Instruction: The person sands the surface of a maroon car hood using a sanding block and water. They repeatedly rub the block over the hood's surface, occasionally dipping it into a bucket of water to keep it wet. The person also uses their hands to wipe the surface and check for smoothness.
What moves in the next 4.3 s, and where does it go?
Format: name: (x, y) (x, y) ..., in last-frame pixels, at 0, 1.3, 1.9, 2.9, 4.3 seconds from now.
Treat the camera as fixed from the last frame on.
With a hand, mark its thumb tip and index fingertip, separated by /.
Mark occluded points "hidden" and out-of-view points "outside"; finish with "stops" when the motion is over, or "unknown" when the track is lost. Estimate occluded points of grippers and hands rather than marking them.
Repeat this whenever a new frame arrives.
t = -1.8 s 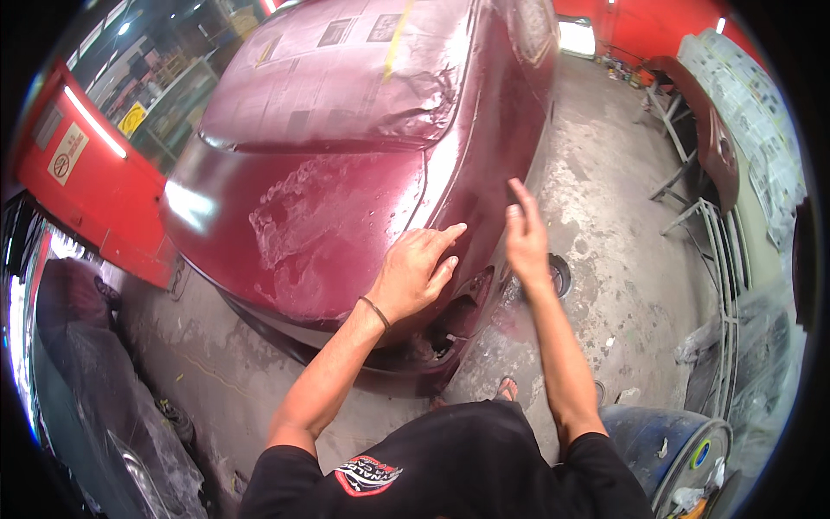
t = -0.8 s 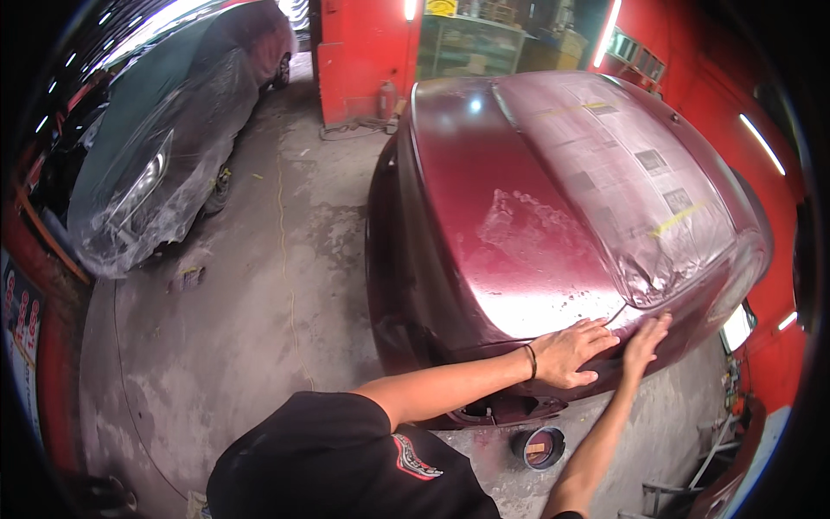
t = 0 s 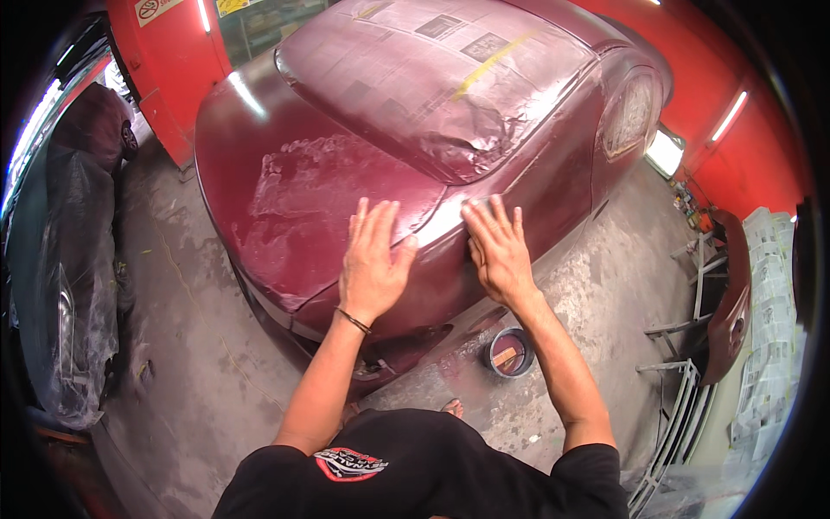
yellow sanding block with grey sandpaper: (475, 210) (528, 164) (447, 224) (487, 187) (536, 146)
left hand: (412, 240)/(394, 205) (409, 238)/(393, 210) (413, 243)/(399, 213) (433, 247)/(417, 218) (406, 250)/(396, 220)
right hand: (476, 238)/(469, 205) (536, 184)/(520, 154) (472, 234)/(444, 213) (508, 197)/(477, 180) (528, 168)/(544, 141)

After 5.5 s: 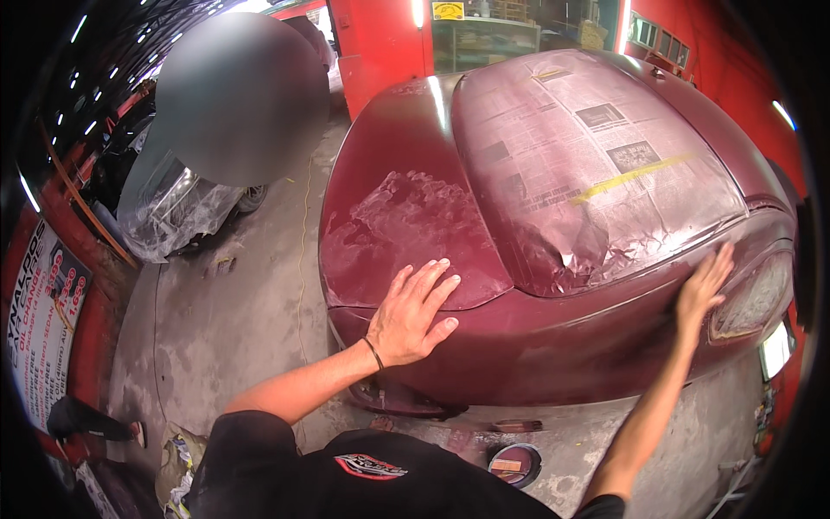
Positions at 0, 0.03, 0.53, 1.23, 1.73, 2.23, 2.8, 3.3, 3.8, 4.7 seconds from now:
yellow sanding block with grey sandpaper: hidden hidden (730, 228) (713, 276) (725, 272) (563, 474) (494, 482) (502, 465) (527, 474) (706, 267)
right hand: (715, 258)/(732, 245) (701, 268)/(720, 253) (733, 242)/(747, 225) (697, 283)/(720, 271) (709, 276)/(730, 270) (577, 485)/(576, 469) (497, 477)/(496, 480) (502, 462)/(507, 467) (532, 482)/(532, 473) (679, 277)/(707, 262)

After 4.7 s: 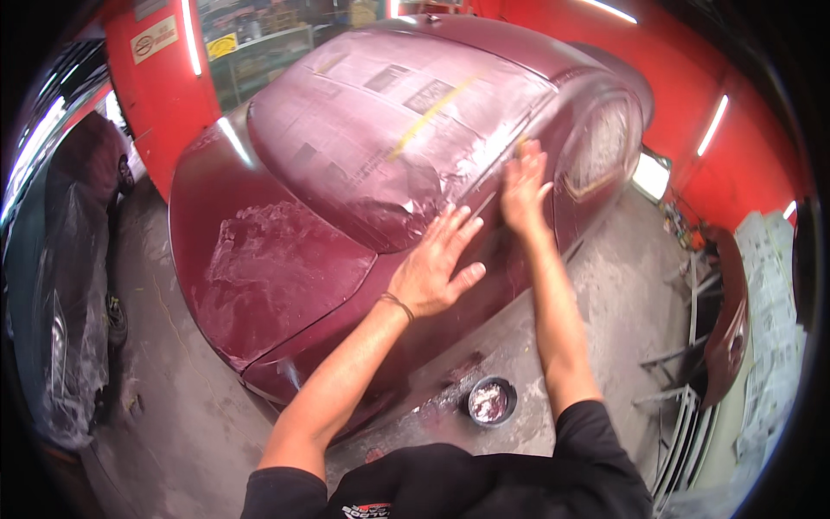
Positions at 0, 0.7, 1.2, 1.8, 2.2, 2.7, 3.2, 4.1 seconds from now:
yellow sanding block with grey sandpaper: (524, 152) (547, 113) (528, 117) (525, 147) (496, 193) (453, 259) (487, 245) (526, 246)
left hand: (482, 269)/(477, 219) (482, 277)/(468, 219) (478, 252)/(478, 205) (518, 223)/(522, 175) (528, 221)/(528, 175) (522, 217)/(523, 182) (496, 225)/(519, 201) (490, 224)/(516, 200)
right hand: (504, 172)/(523, 148) (533, 124)/(545, 108) (516, 127)/(531, 113) (515, 166)/(529, 150) (474, 248)/(498, 227) (445, 273)/(469, 244) (474, 266)/(496, 244) (508, 263)/(526, 247)

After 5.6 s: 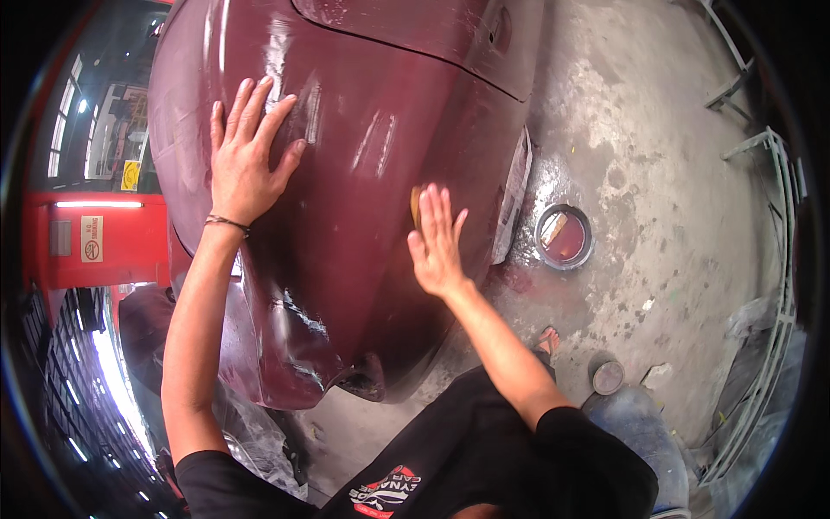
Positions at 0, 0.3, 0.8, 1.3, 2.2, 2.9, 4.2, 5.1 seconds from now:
yellow sanding block with grey sandpaper: (420, 206) (490, 89) (511, 99) (507, 100) (453, 225) (459, 153) hidden (338, 304)
left hand: (293, 140)/(291, 95) (290, 136)/(291, 91) (283, 140)/(285, 95) (278, 142)/(281, 96) (276, 145)/(278, 101) (285, 134)/(283, 91) (348, 181)/(342, 146) (324, 179)/(323, 148)
right hand: (412, 221)/(428, 181) (476, 101)/(491, 88) (496, 104)/(507, 96) (500, 102)/(511, 95) (442, 235)/(463, 207) (445, 181)/(465, 149) (375, 377)/(392, 344) (342, 327)/(345, 287)

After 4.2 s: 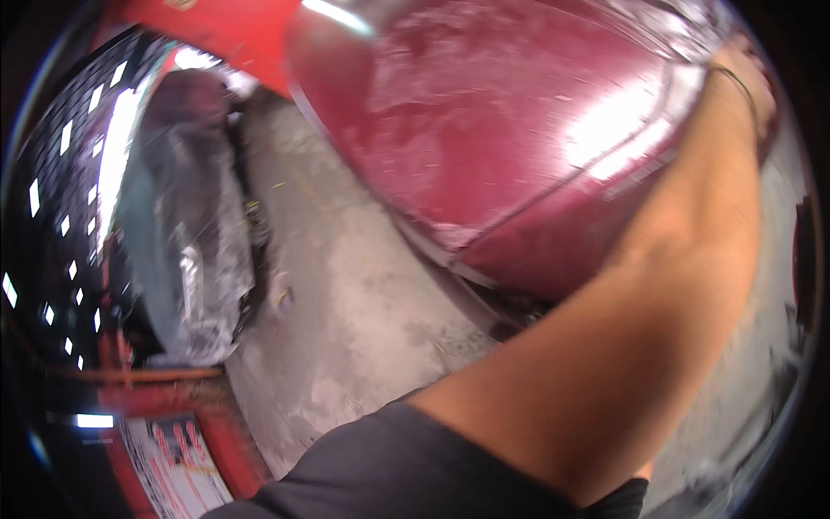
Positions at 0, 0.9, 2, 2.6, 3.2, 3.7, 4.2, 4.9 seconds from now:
yellow sanding block with grey sandpaper: hidden (673, 193) (650, 181) (715, 219) (681, 240) (658, 252) (673, 254) (689, 292)
left hand: (751, 132)/(751, 109) (748, 112)/(750, 97) (747, 117)/(751, 94) (743, 120)/(749, 88) (734, 105)/(740, 74) (729, 99)/(741, 78) (731, 96)/(749, 85) (710, 72)/(730, 69)
right hand: (588, 300)/(625, 274) (657, 217)/(690, 186) (627, 209)/(662, 169) (699, 232)/(710, 212) (657, 256)/(674, 238) (647, 264)/(658, 253) (664, 253)/(668, 248) (708, 299)/(692, 279)

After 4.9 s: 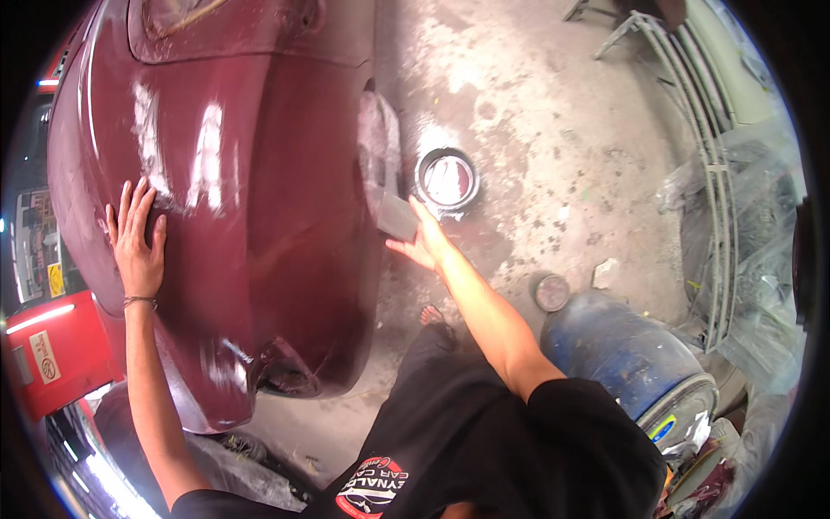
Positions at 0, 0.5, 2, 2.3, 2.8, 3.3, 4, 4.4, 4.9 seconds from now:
yellow sanding block with grey sandpaper: (397, 217) (580, 133) (398, 69) (414, 129) (473, 146) (486, 151) (478, 165) (474, 169) (452, 168)
grey wet cloth: hidden hidden hidden hidden hidden hidden (454, 170) (456, 165) (447, 151)
left hand: (156, 214)/(151, 185) (172, 179)/(158, 165) (407, 91)/(417, 97) (430, 129)/(416, 137) (476, 146)/(468, 153) (485, 148)/(484, 161) (478, 161)/(476, 171) (475, 165)/(475, 173) (453, 172)/(451, 169)
right hand: (414, 197)/(395, 200) (595, 128)/(575, 119) (387, 55)/(392, 66) (410, 120)/(414, 122) (466, 143)/(466, 137) (456, 183)/(448, 189) (449, 182)/(437, 183) (458, 168)/(450, 163) (450, 149)/(450, 156)

